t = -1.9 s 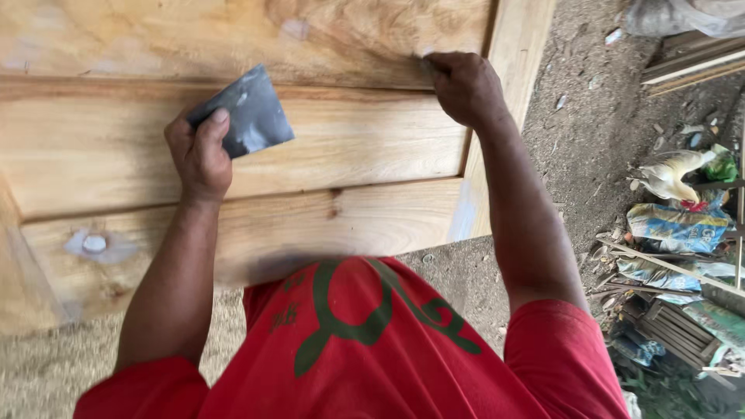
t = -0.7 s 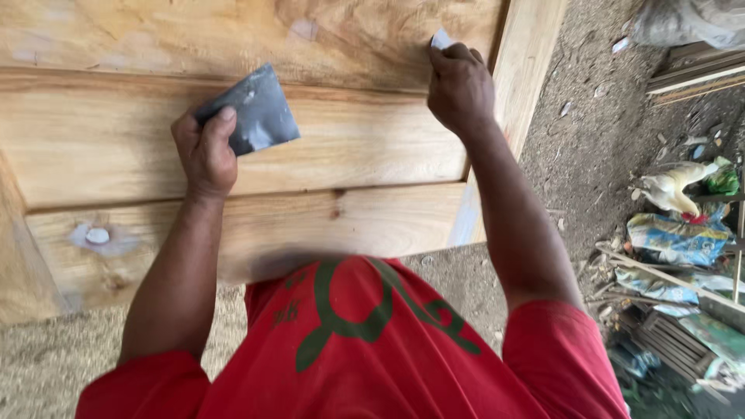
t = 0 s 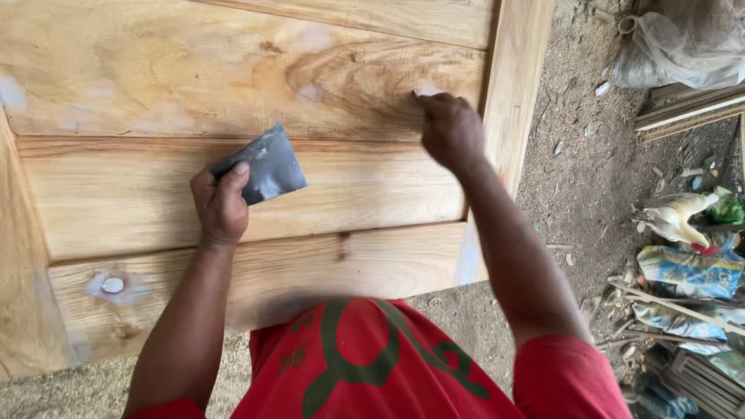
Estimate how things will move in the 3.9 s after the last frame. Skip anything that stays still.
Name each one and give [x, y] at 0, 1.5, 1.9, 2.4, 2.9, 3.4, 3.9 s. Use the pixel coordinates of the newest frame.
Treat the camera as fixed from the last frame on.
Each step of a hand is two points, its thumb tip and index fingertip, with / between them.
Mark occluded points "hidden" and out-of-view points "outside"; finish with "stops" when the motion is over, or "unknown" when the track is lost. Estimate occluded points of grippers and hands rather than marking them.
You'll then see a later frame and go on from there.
gray metal putty scraper: [265, 166] [279, 139] [266, 159] stops
dark metal putty scraper: [418, 97] [467, 80] [449, 76] [457, 70] [454, 78] [440, 44] [442, 42]
left hand: [237, 148]/[247, 140] [255, 135]/[261, 138] [247, 164]/[256, 159] [249, 155]/[256, 152] [250, 153]/[260, 157] [249, 158]/[256, 153] [251, 162]/[259, 152]
right hand: [428, 99]/[411, 93] [467, 81]/[463, 83] [458, 77]/[445, 74] [458, 68]/[454, 76] [456, 66]/[445, 67] [443, 58]/[437, 43] [437, 51]/[436, 64]

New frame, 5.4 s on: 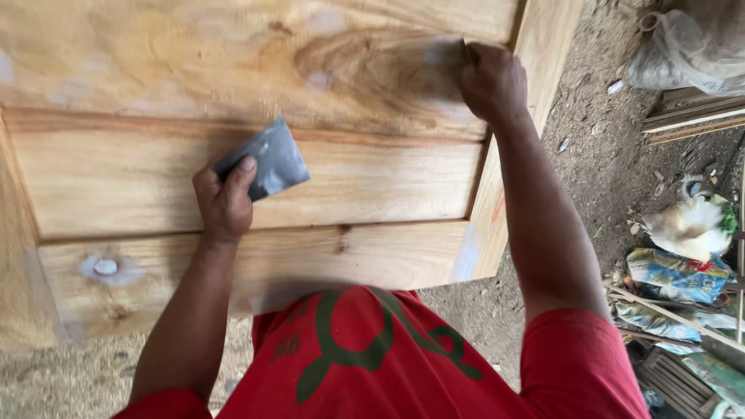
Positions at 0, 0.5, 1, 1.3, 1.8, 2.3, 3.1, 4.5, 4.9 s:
gray metal putty scraper: [269, 161] [273, 158] [270, 152] [271, 163] [295, 169] [369, 172] [280, 159] stops
dark metal putty scraper: [464, 51] [452, 55] [447, 43] [465, 77] [395, 134] [435, 197] [515, 117] [492, 76] [487, 48]
left hand: [251, 162]/[258, 160] [252, 160]/[259, 156] [252, 158]/[256, 164] [250, 158]/[256, 146] [283, 156]/[289, 138] [365, 160]/[368, 160] [260, 147]/[268, 145] [262, 165]/[268, 169] [262, 157]/[269, 148]
right hand: [476, 59]/[469, 78] [472, 80]/[453, 56] [447, 61]/[444, 77] [472, 70]/[460, 68] [412, 141]/[400, 123] [438, 201]/[442, 177] [527, 108]/[529, 87] [511, 82]/[498, 80] [493, 61]/[484, 59]

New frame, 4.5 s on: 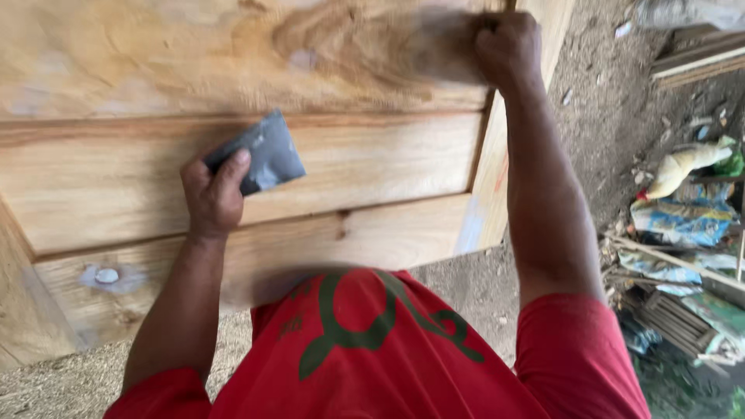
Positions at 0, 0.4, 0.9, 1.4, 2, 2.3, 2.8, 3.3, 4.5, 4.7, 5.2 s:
gray metal putty scraper: [263, 155] [263, 151] [260, 153] [259, 144] [259, 146] [327, 213] [464, 282] [552, 301] [606, 326] [612, 321] [667, 305]
dark metal putty scraper: [481, 35] [473, 3] [496, 31] [457, 37] [423, 69] [423, 222] [516, 301] [580, 327] [602, 337] [663, 320] [720, 334]
left hand: [244, 162]/[252, 164] [243, 154]/[249, 143] [239, 152]/[245, 142] [238, 135]/[244, 139] [238, 140]/[245, 137] [313, 215]/[324, 190] [461, 277]/[460, 266] [560, 302]/[557, 286] [616, 330]/[606, 307] [625, 326]/[616, 303] [674, 299]/[667, 289]
right hand: [501, 40]/[488, 39] [481, 18]/[470, 17] [500, 10]/[489, 3] [452, 6]/[450, 5] [413, 61]/[420, 65] [433, 226]/[433, 205] [531, 312]/[529, 284] [597, 326]/[602, 325] [602, 333]/[623, 324] [676, 331]/[677, 317] [684, 322]/[720, 346]

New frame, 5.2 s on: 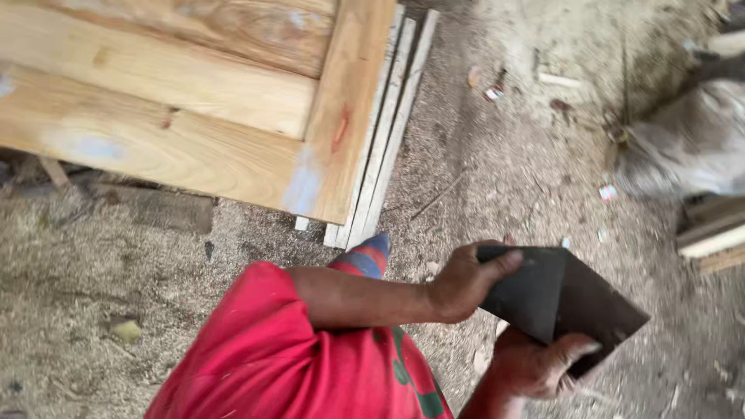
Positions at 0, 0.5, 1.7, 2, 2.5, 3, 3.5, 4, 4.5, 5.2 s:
gray metal putty scraper: [525, 289] [535, 23] outside outside outside outside outside outside outside outside
dark metal putty scraper: [596, 314] [548, 142] outside outside outside outside outside outside outside outside
left hand: [515, 261]/[524, 267] [525, 6]/[524, 33] outside outside outside outside outside outside outside outside
right hand: [538, 300]/[604, 341] [563, 144]/[571, 127] outside outside outside outside outside outside outside outside

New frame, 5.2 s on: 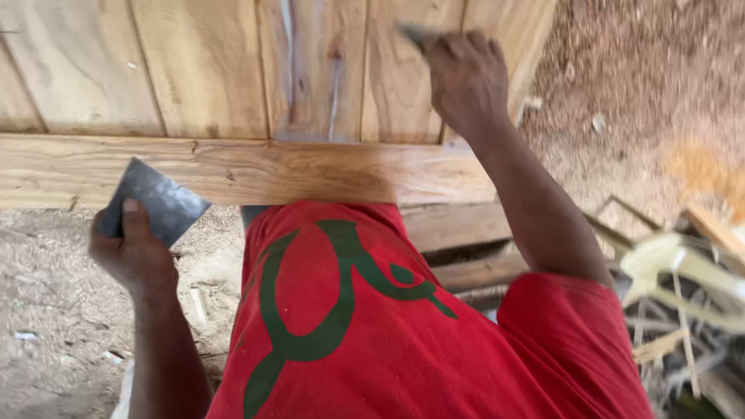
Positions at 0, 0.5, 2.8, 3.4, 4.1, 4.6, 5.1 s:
gray metal putty scraper: [155, 205] [203, 210] hidden hidden outside outside [116, 216]
dark metal putty scraper: [418, 37] [433, 30] outside outside [119, 79] [41, 76] [264, 224]
left hand: [136, 194]/[144, 197] [179, 205]/[184, 207] unknown
right hand: [444, 61]/[435, 51] outside outside unknown

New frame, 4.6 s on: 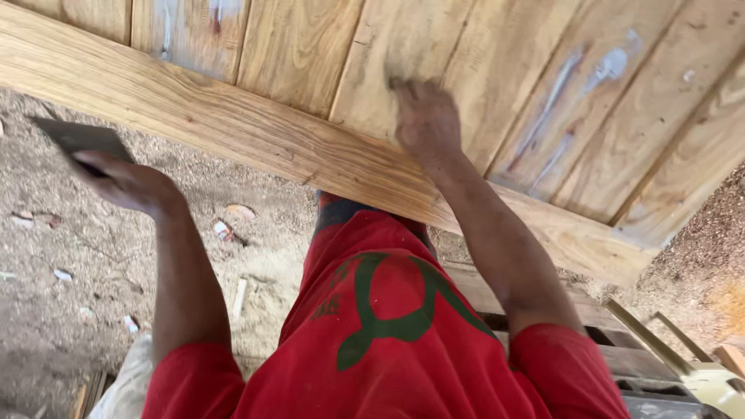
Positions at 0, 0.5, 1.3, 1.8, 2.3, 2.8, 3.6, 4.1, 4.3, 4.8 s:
gray metal putty scraper: [84, 144] [419, 209] [535, 301] [574, 339] [598, 346] [527, 268] [516, 301] [517, 314] [444, 272] [583, 241]
dark metal putty scraper: [398, 83] [497, 249] [523, 372] [567, 389] [520, 357] [513, 344] [533, 371] [556, 398] [542, 336] [554, 381]
left hand: [82, 147]/[56, 136] [413, 192]/[421, 183] [561, 305]/[549, 297] [607, 320]/[591, 311] [643, 317]/[628, 317] [552, 264]/[538, 255] [521, 300]/[513, 288] [515, 322]/[517, 310] [454, 269]/[443, 260] [599, 233]/[586, 223]
right hand: [404, 103]/[396, 82] [525, 248]/[528, 232] [552, 371]/[553, 379] [568, 402]/[559, 389] [560, 358]/[574, 364] [526, 349]/[527, 354] [553, 371]/[553, 371] [566, 399]/[570, 395] [558, 344]/[557, 341] [569, 389]/[561, 390]

